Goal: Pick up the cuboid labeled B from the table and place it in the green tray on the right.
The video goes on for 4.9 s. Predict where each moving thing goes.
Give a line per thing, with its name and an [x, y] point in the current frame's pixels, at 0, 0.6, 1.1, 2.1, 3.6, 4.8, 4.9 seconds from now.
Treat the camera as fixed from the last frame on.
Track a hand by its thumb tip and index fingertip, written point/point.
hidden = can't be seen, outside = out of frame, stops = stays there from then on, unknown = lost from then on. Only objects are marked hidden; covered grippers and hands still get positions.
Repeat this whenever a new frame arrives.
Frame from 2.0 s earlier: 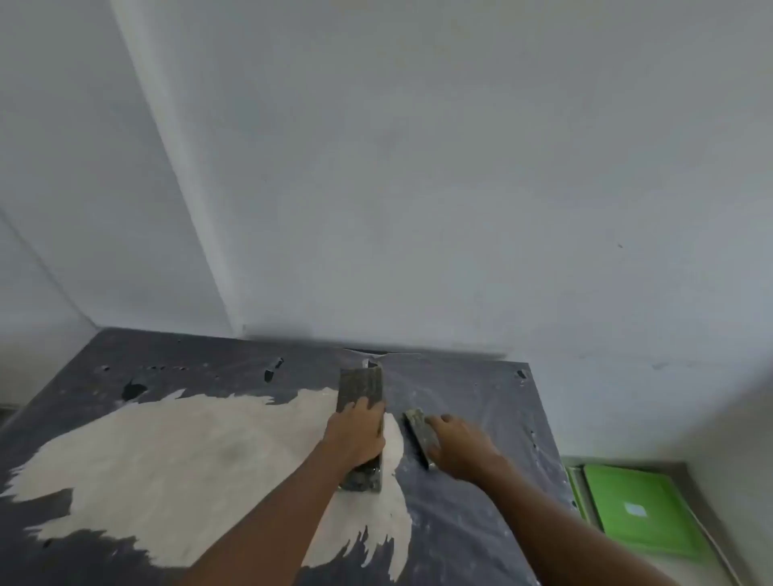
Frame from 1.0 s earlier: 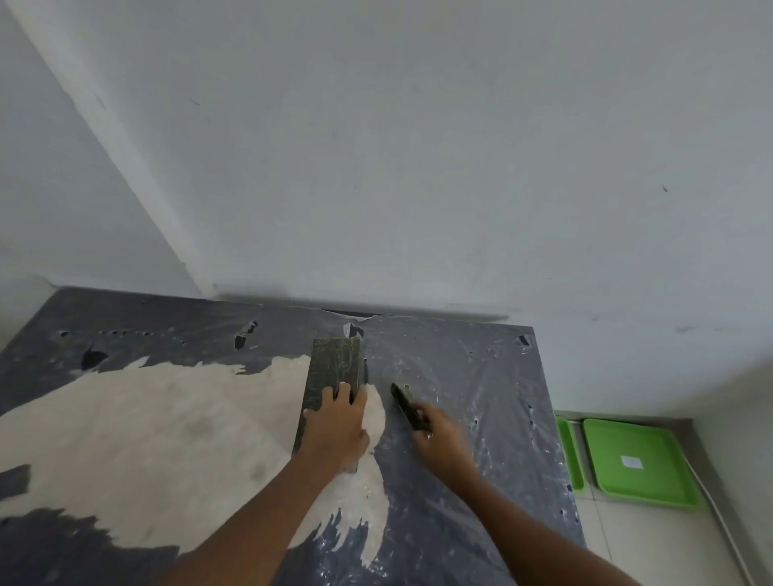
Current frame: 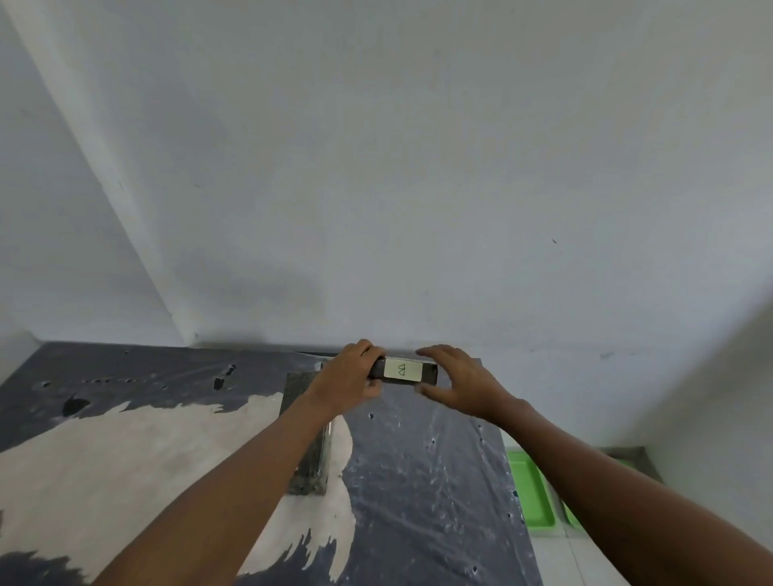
small dark cuboid labeled B: [403, 370] [397, 348] [391, 377] [690, 512] [648, 502] [601, 482] [598, 482]
left hand: [377, 378]/[384, 354] [401, 359]/[382, 345] [383, 369]/[393, 357] [638, 488]/[629, 499] [619, 503]/[614, 490] [570, 499]/[565, 485] [569, 499]/[563, 484]
right hand: [419, 386]/[420, 353] [393, 379]/[411, 357] [408, 385]/[400, 352] [712, 532]/[690, 490] [660, 511]/[646, 493] [609, 486]/[601, 475] [607, 486]/[598, 474]

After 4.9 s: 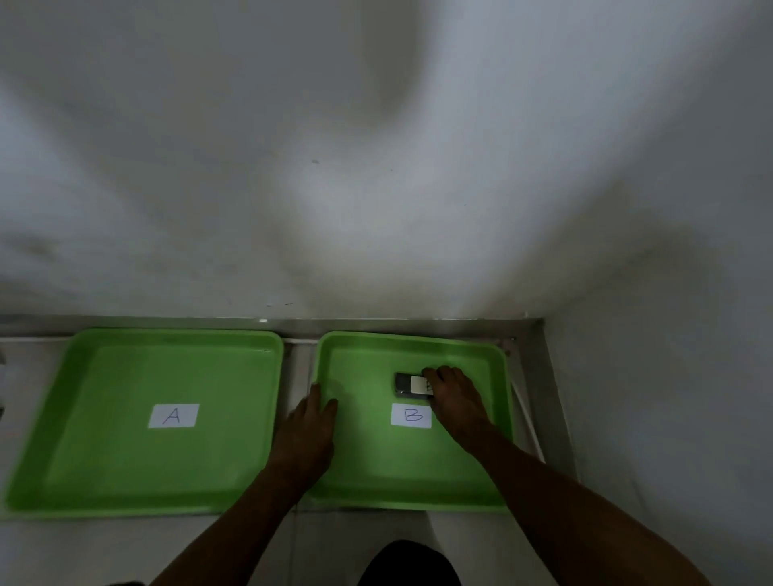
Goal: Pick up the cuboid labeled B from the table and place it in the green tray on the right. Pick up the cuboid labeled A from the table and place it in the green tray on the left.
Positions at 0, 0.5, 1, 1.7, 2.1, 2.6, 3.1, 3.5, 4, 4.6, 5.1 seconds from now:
left hand: [321, 431]/[329, 395] [321, 431]/[329, 398] [289, 437]/[306, 386] unknown
right hand: [435, 395]/[428, 370] [429, 394]/[423, 359] [390, 429]/[406, 382] unknown

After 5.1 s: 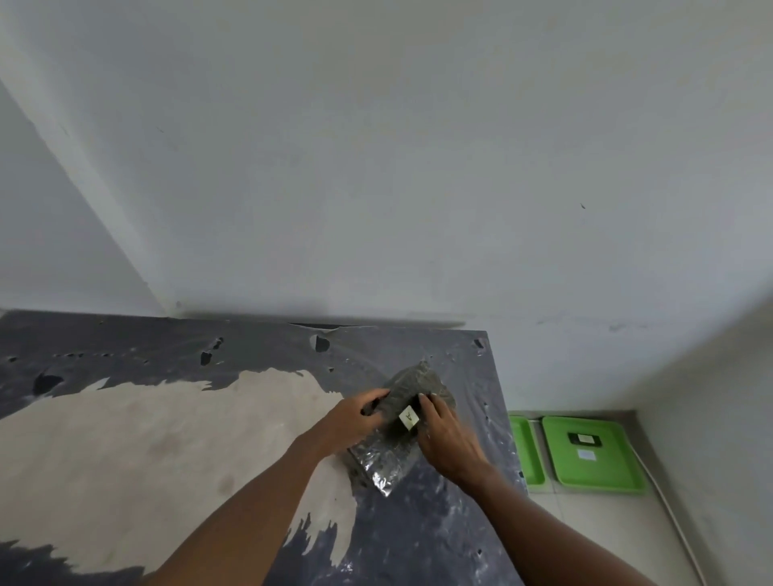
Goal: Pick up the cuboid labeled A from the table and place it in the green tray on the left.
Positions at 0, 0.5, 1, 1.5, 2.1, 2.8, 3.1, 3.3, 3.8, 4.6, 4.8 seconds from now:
large dark cuboid labeled A: [399, 429] [387, 417] [389, 432] [383, 429] [391, 442] [482, 456] [553, 466] [582, 473] [641, 479] [576, 449] [550, 452]
left hand: [381, 417]/[391, 395] [367, 421]/[364, 388] [376, 426]/[371, 410] [373, 438]/[376, 379] [370, 481]/[378, 405] [481, 502]/[468, 418] [558, 523]/[533, 429] [587, 527]/[564, 433] [659, 532]/[629, 440] [586, 478]/[568, 424] [556, 480]/[545, 431]
right hand: [420, 428]/[422, 391] [402, 437]/[405, 406] [395, 423]/[405, 402] [376, 467]/[398, 404] [399, 483]/[411, 408] [523, 503]/[512, 414] [614, 517]/[586, 431] [640, 527]/[624, 437] [705, 539]/[688, 442] [609, 479]/[608, 426] [575, 478]/[577, 433]

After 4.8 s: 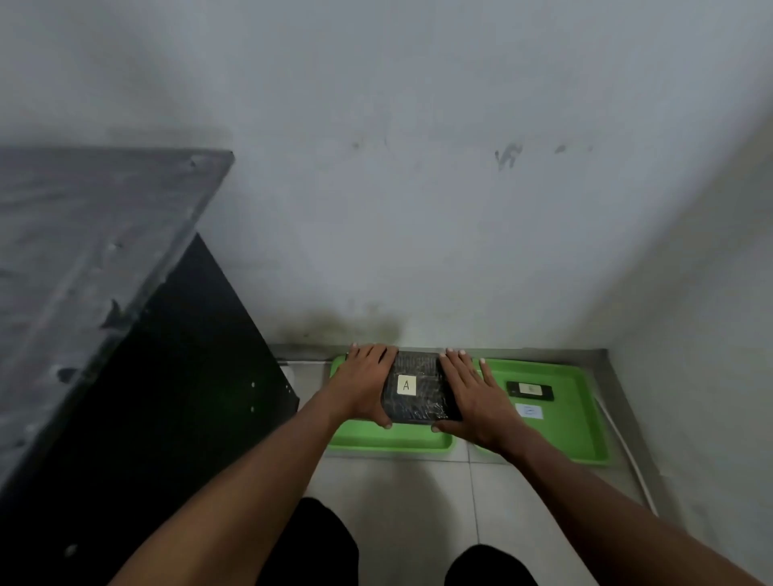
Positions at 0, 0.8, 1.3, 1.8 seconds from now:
large dark cuboid labeled A: [413, 388] [393, 390] [390, 372] [391, 372]
left hand: [393, 428]/[395, 350] [377, 417]/[375, 360] [374, 394]/[374, 348] [374, 396]/[373, 351]
right hand: [430, 426]/[444, 352] [439, 421]/[454, 378] [421, 437]/[430, 402] [422, 441]/[431, 408]

